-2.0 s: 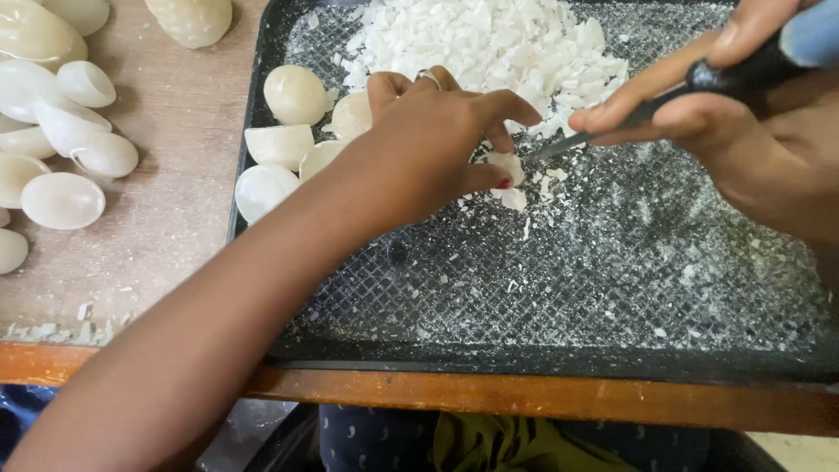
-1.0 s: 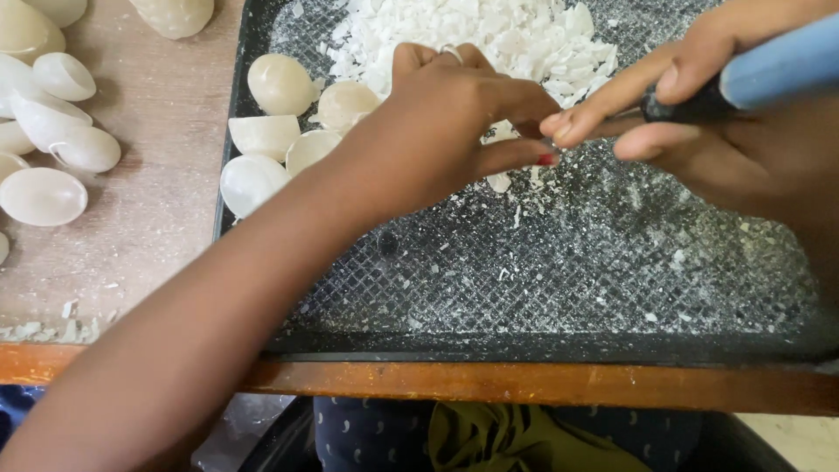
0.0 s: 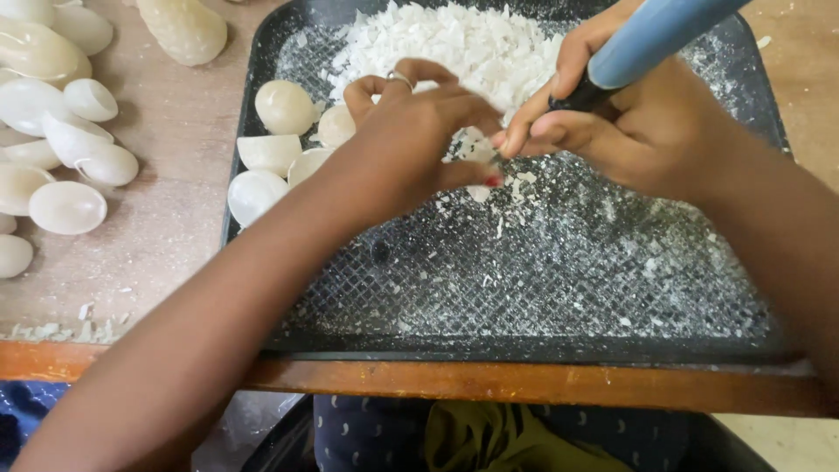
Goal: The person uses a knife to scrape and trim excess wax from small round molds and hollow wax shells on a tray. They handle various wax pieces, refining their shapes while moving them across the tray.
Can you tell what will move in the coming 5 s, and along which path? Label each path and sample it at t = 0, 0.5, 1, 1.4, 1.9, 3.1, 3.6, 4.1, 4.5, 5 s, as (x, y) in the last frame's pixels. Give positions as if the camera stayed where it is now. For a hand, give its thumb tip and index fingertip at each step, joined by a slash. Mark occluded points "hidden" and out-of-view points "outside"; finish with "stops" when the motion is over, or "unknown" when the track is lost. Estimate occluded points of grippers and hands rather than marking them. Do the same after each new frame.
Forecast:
knife with blue and black handle: (570, 100) (686, 39) (673, 48) (653, 43) (685, 38) (652, 58) (595, 113) (694, 62) (729, 17) (706, 16)
broken white wax fragment: (477, 152) (493, 171) (492, 177) (484, 162) (494, 176) (508, 182) (525, 183) (542, 184) (544, 181) (521, 166)
left hand: (492, 189)/(492, 137) (485, 193)/(495, 155) (492, 138)/(499, 128) (521, 166)/(519, 141) (502, 214)/(524, 168) (532, 172)/(537, 135) (527, 198)/(520, 155) (517, 199)/(523, 164) (533, 199)/(555, 149) (531, 152)/(496, 122)
right hand: (542, 129)/(559, 93) (662, 80)/(638, 60) (686, 76)/(647, 61) (644, 51)/(643, 26) (645, 58)/(614, 80) (640, 81)/(594, 124) (566, 124)/(590, 87) (671, 82)/(663, 41) (692, 62)/(639, 83) (678, 45)/(610, 85)

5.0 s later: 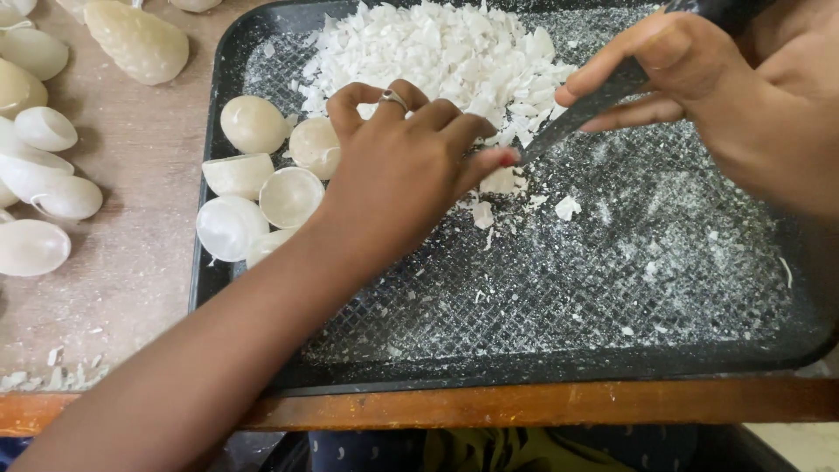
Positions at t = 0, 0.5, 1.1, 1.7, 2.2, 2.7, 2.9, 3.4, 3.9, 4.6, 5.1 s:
knife with blue and black handle: (675, 20) (681, 42) (642, 52) (603, 53) (622, 47) (587, 74) (546, 70) (566, 75) (653, 54) (556, 64) (525, 111)
broken white wax fragment: (499, 180) (486, 168) (486, 160) (481, 170) (480, 177) (476, 168) (482, 183) (480, 176) (499, 189) stops
left hand: (508, 165)/(472, 136) (493, 174)/(488, 153) (478, 140)/(512, 111) (517, 137)/(513, 116) (494, 199)/(499, 129) (508, 174)/(507, 130) (503, 163)/(492, 147) (480, 193)/(486, 132) (487, 209)/(507, 137) (510, 174)/(489, 152) (497, 183)/(485, 159)
right hand: (648, 52)/(586, 91) (664, 44)/(606, 64) (627, 67)/(637, 33) (586, 67)/(567, 36) (603, 29)/(574, 24) (572, 79)/(560, 61) (515, 70)/(519, 63) (553, 88)/(570, 67) (639, 95)/(609, 104) (510, 86)/(530, 66) (487, 126)/(512, 90)

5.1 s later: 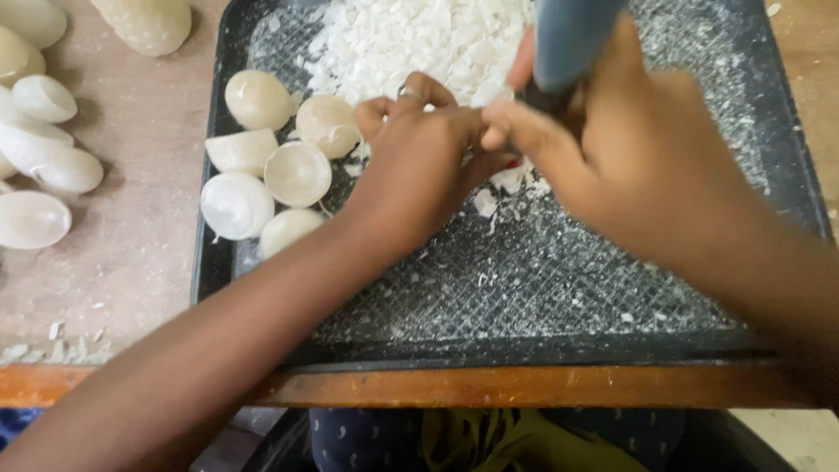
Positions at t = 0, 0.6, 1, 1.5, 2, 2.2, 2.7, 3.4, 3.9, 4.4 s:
knife with blue and black handle: (544, 94) outside (699, 4) (633, 77) (595, 93) (576, 103) outside (716, 6) (688, 13) (679, 33)
broken white wax fragment: (511, 176) (523, 153) (511, 163) (511, 156) (511, 168) (510, 168) (499, 158) (528, 160) (519, 162) (511, 163)
left hand: (509, 170)/(497, 144) (513, 175)/(491, 151) (512, 185)/(503, 149) (529, 174)/(534, 119) (525, 166)/(511, 143) (519, 168)/(501, 140) (520, 197)/(499, 148) (521, 177)/(521, 131) (508, 175)/(506, 152) (507, 183)/(495, 152)
right hand: (503, 110)/(531, 72) outside (666, 3)/(624, 38) (597, 94)/(644, 40) (557, 99)/(589, 64) (533, 114)/(559, 92) outside outside/(645, 19) (662, 15)/outside (651, 26)/(660, 5)

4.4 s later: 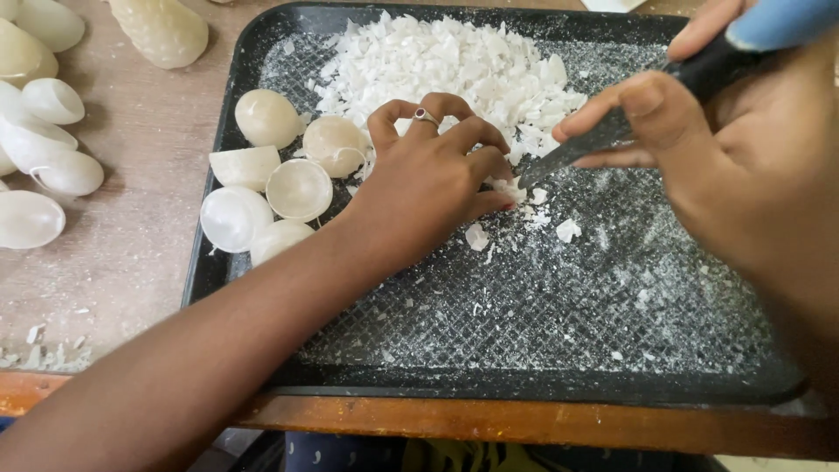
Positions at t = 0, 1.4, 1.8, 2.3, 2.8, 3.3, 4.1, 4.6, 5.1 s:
knife with blue and black handle: (675, 85) (634, 93) (622, 84) (661, 58) (601, 98) (579, 98) (705, 42) (710, 25) outside
broken white wax fragment: (509, 190) (509, 189) (510, 192) (497, 189) (502, 194) (510, 195) (510, 150) hidden hidden
left hand: (504, 209)/(494, 178) (526, 194)/(519, 162) (518, 202)/(503, 174) (514, 206)/(512, 165) (508, 192)/(497, 177) (508, 192)/(492, 176) (518, 170)/(515, 127) (528, 221)/(545, 143) (561, 228)/(580, 163)
right hand: (649, 77)/(658, 59) (597, 102)/(630, 63) (586, 86)/(622, 53) (633, 60)/(654, 31) (566, 115)/(612, 61) (537, 119)/(585, 55) (704, 61)/(678, 58) (694, 15)/(700, 10) outside

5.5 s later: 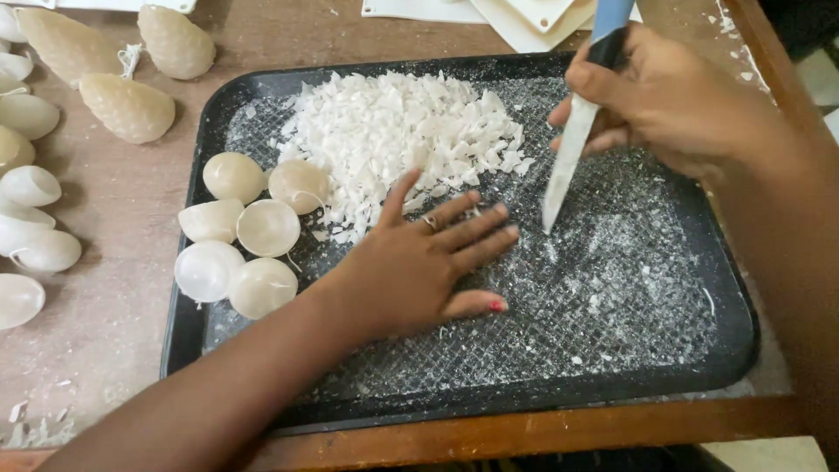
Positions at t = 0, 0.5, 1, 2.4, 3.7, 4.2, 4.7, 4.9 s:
knife with blue and black handle: (596, 68) (646, 43) (621, 58) (593, 139) (565, 186) (530, 181) (563, 211) (567, 186)
cream dome-shaped wax shell with wick: (299, 186) (299, 186) (315, 181) (457, 207) (436, 185) (438, 183) (448, 198) (446, 200)
left hand: (503, 308)/(514, 232) (522, 357)/(536, 283) (328, 199)/(319, 152) (445, 238)/(469, 182) (443, 225)/(438, 153) (441, 223)/(429, 156) (450, 228)/(441, 160) (459, 231)/(437, 165)
right hand: (576, 71)/(576, 70) (634, 18)/(620, 25) (606, 61)/(600, 55) (575, 165)/(577, 114) (597, 176)/(542, 190) (533, 164)/(556, 53) (540, 212)/(528, 98) (551, 183)/(521, 155)

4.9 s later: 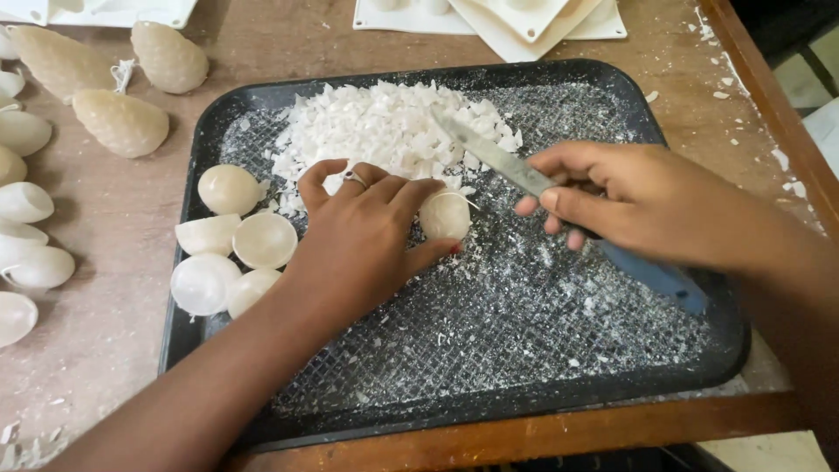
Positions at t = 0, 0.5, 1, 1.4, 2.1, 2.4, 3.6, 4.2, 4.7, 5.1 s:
knife with blue and black handle: (566, 207) (585, 229) (599, 256) (604, 246) (611, 123) (622, 119) (616, 152) (563, 142) (586, 137) (606, 91)
cream dome-shaped wax shell with wick: (444, 216) (448, 216) (444, 216) (449, 239) (460, 231) (462, 228) (452, 223) stops
left hand: (459, 252)/(436, 186) (458, 253)/(422, 197) (458, 255)/(432, 184) (453, 269)/(458, 214) (459, 261)/(464, 183) (458, 261)/(463, 202) (456, 256)/(466, 202) (456, 247)/(467, 194) (455, 242)/(466, 187) (451, 230)/(452, 160)
right hand: (551, 205)/(519, 176) (562, 253)/(542, 193) (580, 271)/(557, 225) (573, 265)/(554, 202) (637, 161)/(586, 92) (647, 139)/(580, 162) (613, 173)/(607, 146) (553, 166)/(560, 122) (579, 160)/(573, 126) (618, 79)/(581, 85)

